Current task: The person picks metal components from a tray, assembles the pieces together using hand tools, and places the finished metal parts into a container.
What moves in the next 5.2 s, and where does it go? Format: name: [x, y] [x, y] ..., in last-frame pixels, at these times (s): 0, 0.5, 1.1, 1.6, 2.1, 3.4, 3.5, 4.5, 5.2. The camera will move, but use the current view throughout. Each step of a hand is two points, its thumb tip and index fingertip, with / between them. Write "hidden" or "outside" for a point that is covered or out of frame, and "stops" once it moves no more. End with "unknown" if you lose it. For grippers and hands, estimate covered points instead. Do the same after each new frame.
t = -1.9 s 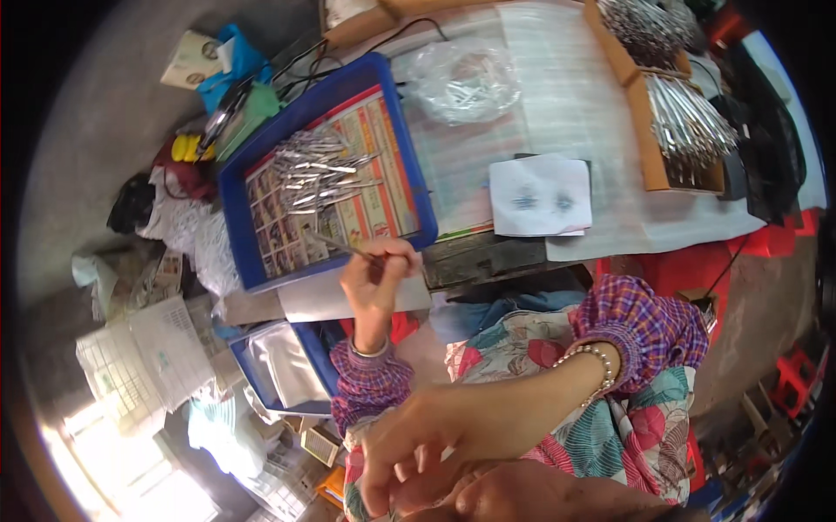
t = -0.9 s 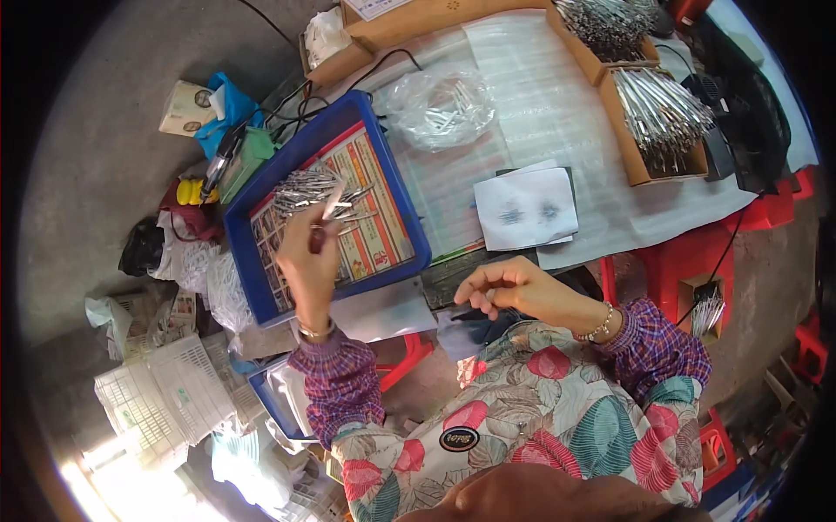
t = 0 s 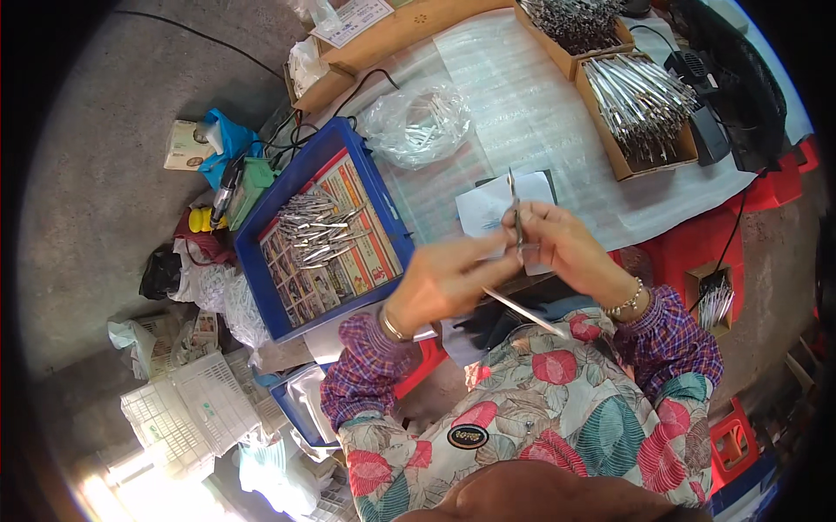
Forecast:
red-handled screwdriver: [507, 303] [417, 89] [394, 66] [391, 74] [426, 81] [395, 71] [397, 68] [431, 102] [395, 132]
silver drafting compass: [516, 215] [475, 146] [461, 94] [467, 71] [475, 75] [478, 138] [479, 138] [532, 152] [526, 275]
clear plastic bag of small parts: [417, 125] [431, 133] [430, 118] [427, 116] [438, 121] [433, 126] [433, 125] [439, 127] [419, 126]
left hand: [482, 264]/[505, 250] [414, 95]/[416, 84] [408, 88]/[407, 83] [409, 92]/[401, 80] [433, 104]/[426, 95] [408, 87]/[401, 86] [409, 87]/[402, 85] [425, 126]/[430, 115] [427, 159]/[431, 135]
right hand: [521, 211]/[503, 224] [484, 159]/[466, 150] [446, 117]/[456, 99] [449, 87]/[455, 94] [458, 88]/[460, 94] [494, 138]/[474, 135] [493, 138]/[474, 136] [514, 168]/[502, 167] [528, 291]/[506, 283]

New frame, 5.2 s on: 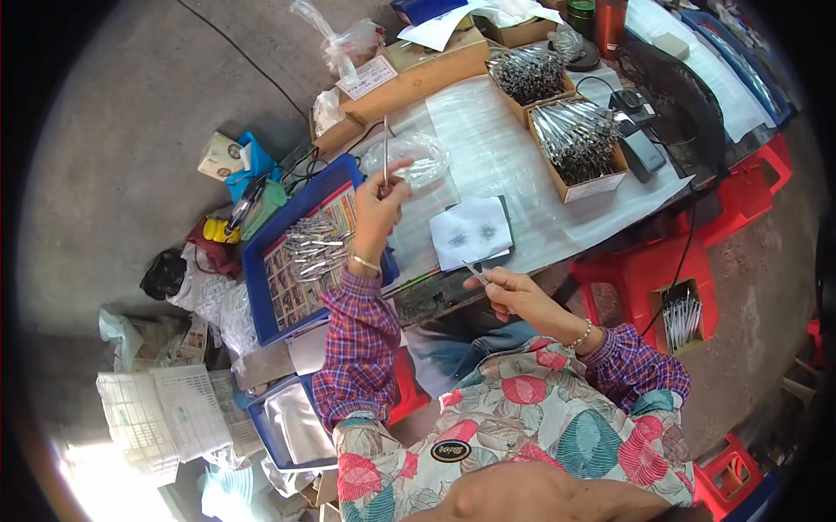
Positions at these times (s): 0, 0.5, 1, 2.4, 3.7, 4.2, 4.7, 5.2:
red-handled screwdriver: [385, 164] [402, 250] [403, 279] [465, 297] [501, 306] [469, 286] [447, 256] [422, 227]
silver drafting compass: [483, 279] [483, 302] [477, 375] [500, 286] [505, 275] [491, 276] [492, 259] [490, 233]
small white rod: hidden [444, 268] [443, 293] [490, 284] hidden hidden hidden hidden
left hand: [407, 186]/[411, 169] [432, 271]/[427, 265] [431, 298]/[425, 289] [475, 294]/[474, 286] [489, 306]/[489, 285] [466, 292]/[465, 281] [448, 271]/[441, 257] [433, 246]/[427, 235]
right hand: [485, 291]/[467, 288] [488, 309]/[475, 310] [487, 373]/[479, 372] [499, 291]/[493, 281] [505, 283]/[499, 275] [504, 292]/[489, 277] [508, 264]/[500, 254] [507, 236]/[502, 228]

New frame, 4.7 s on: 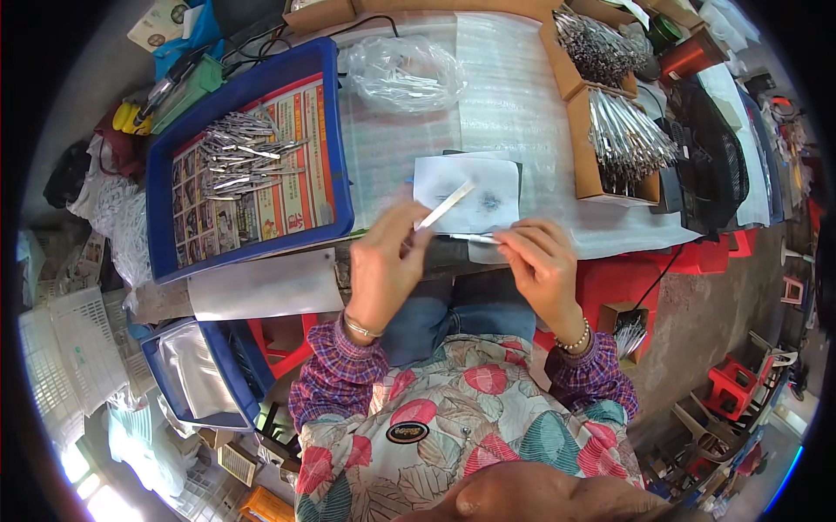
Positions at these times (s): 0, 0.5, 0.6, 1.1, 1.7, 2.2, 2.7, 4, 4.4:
red-handled screwdriver: [432, 217] [414, 169] [365, 180] [441, 189] [462, 179] [393, 192] [413, 226] [412, 235] [403, 244]
silver drafting compass: [489, 239] [496, 206] [488, 200] [479, 207] [504, 205] [493, 204] [673, 333] [611, 341] hidden
left hand: [427, 235]/[426, 215] [421, 200]/[418, 182] [405, 184]/[408, 178] [472, 196]/[471, 189] [490, 201]/[493, 187] [430, 205]/[428, 187] [427, 243]/[424, 210] [441, 256]/[435, 233] [440, 265]/[437, 249]
right hand: [504, 250]/[503, 237] [514, 216]/[515, 207] [501, 211]/[502, 201] [486, 215]/[483, 198] [517, 208]/[515, 193] [506, 215]/[510, 204] [674, 331]/[675, 329] [610, 351]/[612, 346] [638, 333]/[595, 319]

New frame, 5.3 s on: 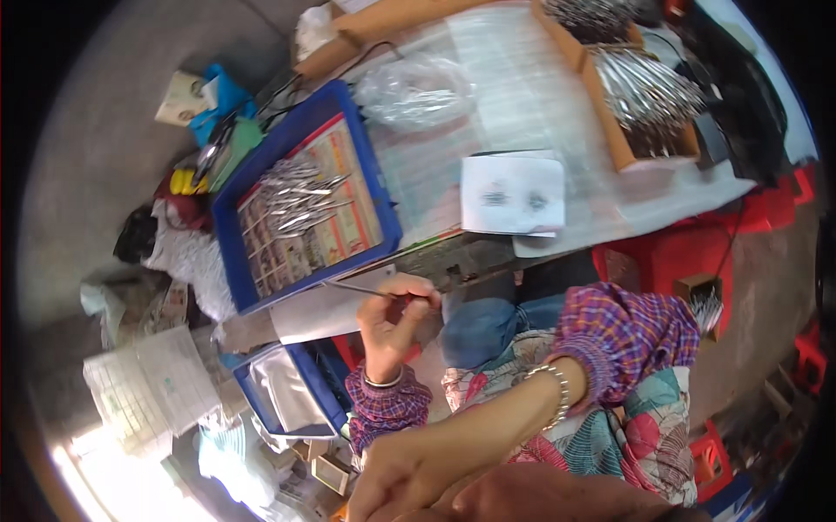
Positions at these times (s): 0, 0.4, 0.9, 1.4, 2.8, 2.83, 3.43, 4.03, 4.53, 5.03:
red-handled screwdriver: [375, 292] [314, 193] [325, 167] [323, 142] [456, 77] [447, 76] [449, 79] [428, 82] [468, 209] [504, 252]
silver drafting compass: hidden hidden hidden hidden [524, 244] [519, 249] [516, 255] [523, 261] [531, 254] [537, 259]
small white rod: hidden hidden hidden hidden hidden hidden hidden hidden [493, 232] [515, 263]
left hand: [423, 300]/[421, 287] [320, 199]/[319, 184] [321, 188]/[322, 181] [315, 154]/[313, 137] [436, 100]/[448, 86] [429, 98]/[440, 84] [430, 95]/[436, 86] [426, 111]/[440, 103] [481, 240]/[490, 227] [499, 269]/[508, 254]
right hand: [418, 513]/[355, 508] [439, 409]/[419, 399] [448, 371]/[435, 358] [380, 431]/[349, 400] [534, 239]/[511, 248] [530, 245]/[507, 252] [522, 253]/[500, 259] [526, 262]/[505, 263] [531, 258]/[513, 253] [534, 261]/[519, 256]

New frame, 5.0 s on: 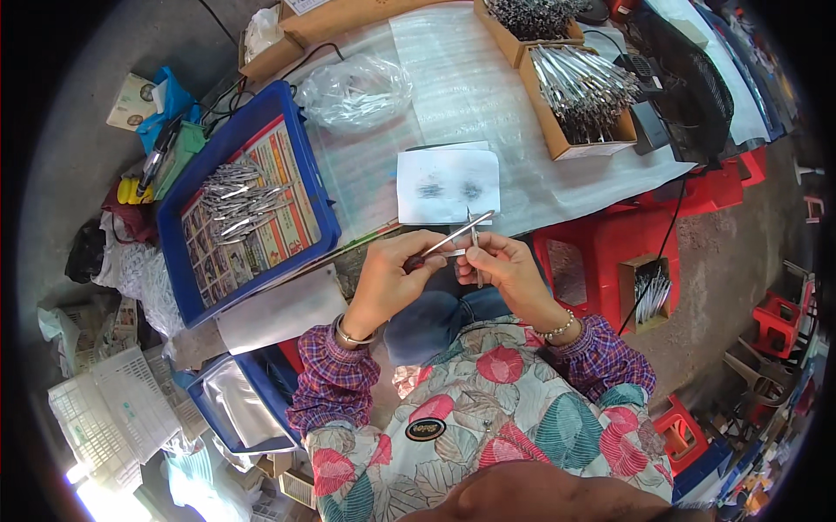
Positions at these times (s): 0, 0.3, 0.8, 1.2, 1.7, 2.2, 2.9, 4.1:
red-handled screwdriver: [441, 243] [418, 239] [433, 248] [427, 239] [431, 248] [442, 254] [485, 276] [363, 204]
silver drafting compass: [475, 248] [476, 250] [477, 255] [472, 259] [483, 249] [474, 252] [484, 245] [455, 192]
left hand: [438, 260]/[445, 245] [443, 270]/[445, 255] [444, 270]/[444, 261] [448, 273]/[453, 261] [441, 266]/[449, 254] [447, 262]/[453, 246] [465, 275]/[473, 254] [397, 206]/[402, 194]
right hand: [472, 250]/[457, 246] [470, 251]/[460, 252] [470, 252]/[459, 253] [468, 255]/[456, 257] [482, 251]/[465, 243] [476, 257]/[466, 249] [483, 251]/[477, 247] [468, 196]/[464, 187]

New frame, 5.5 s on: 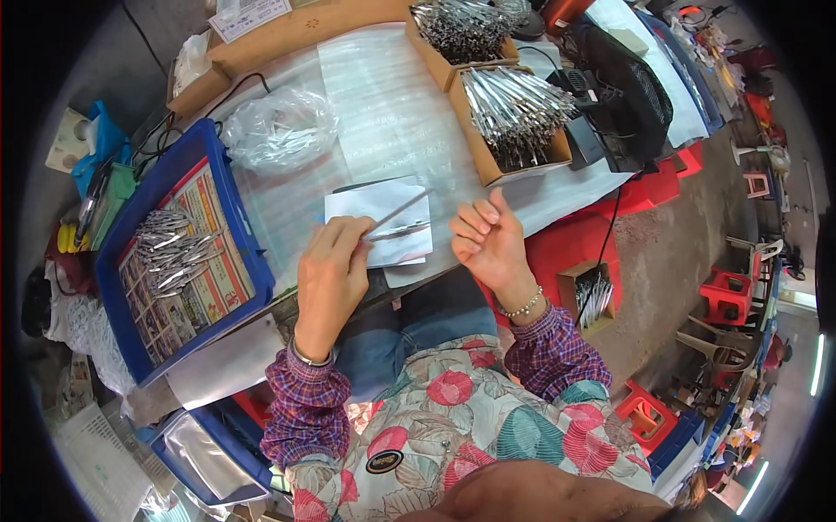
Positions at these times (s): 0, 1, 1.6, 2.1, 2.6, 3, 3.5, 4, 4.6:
red-handled screwdriver: [380, 222] [396, 273] [396, 304] [400, 293] [410, 306] [400, 309] [402, 310] [395, 316] [408, 313]
silver drafting compass: [389, 235] [424, 286] [433, 295] [435, 298] stops
left hand: [360, 246]/[367, 225] [414, 304]/[417, 290] [421, 317]/[423, 304] [420, 321]/[425, 304] [419, 320]/[423, 303] stops
right hand: [501, 187]/[499, 223] [460, 260]/[466, 215] [457, 270]/[472, 221] [455, 271]/[471, 235] [451, 267]/[461, 235] [450, 270]/[459, 236] [455, 271]/[465, 229] [452, 272]/[464, 239] [447, 270]/[454, 239]

